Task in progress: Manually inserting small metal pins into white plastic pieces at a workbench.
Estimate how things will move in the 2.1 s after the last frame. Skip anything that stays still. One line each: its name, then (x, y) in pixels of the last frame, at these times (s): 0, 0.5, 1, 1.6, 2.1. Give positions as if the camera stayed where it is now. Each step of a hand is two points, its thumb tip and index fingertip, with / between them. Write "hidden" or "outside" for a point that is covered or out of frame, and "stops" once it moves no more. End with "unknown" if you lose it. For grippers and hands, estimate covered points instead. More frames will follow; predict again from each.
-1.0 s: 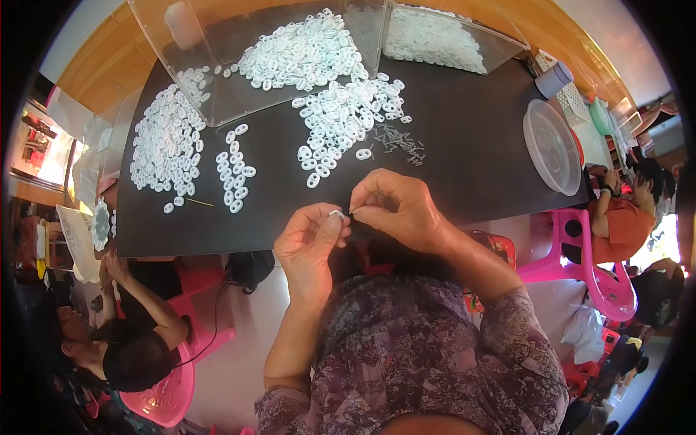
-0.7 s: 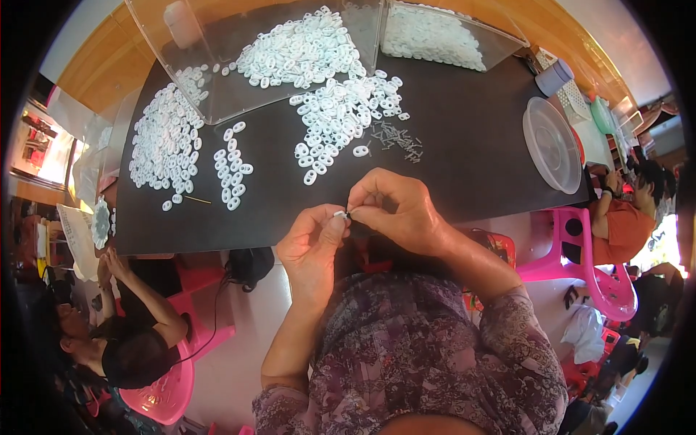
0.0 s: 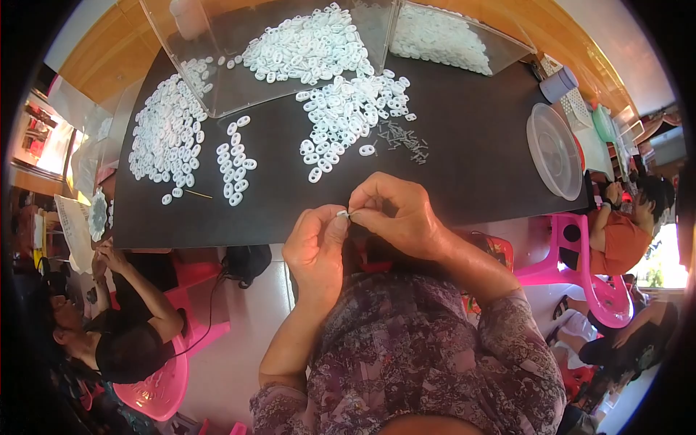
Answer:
white oval plastic piece: (341, 213) (343, 208) (346, 209) (348, 200) (328, 204)
small metal pin: (350, 214) (351, 209) (354, 205) (357, 200) (336, 204)
left hand: (342, 217)/(342, 213) (344, 212)/(345, 208) (347, 212)/(347, 209) (345, 202)/(347, 198) (329, 204)/(330, 198)
right hand: (356, 213)/(358, 206) (356, 209)/(357, 201) (358, 207)/(360, 206) (397, 162)/(397, 155) (556, 166)/(525, 167)

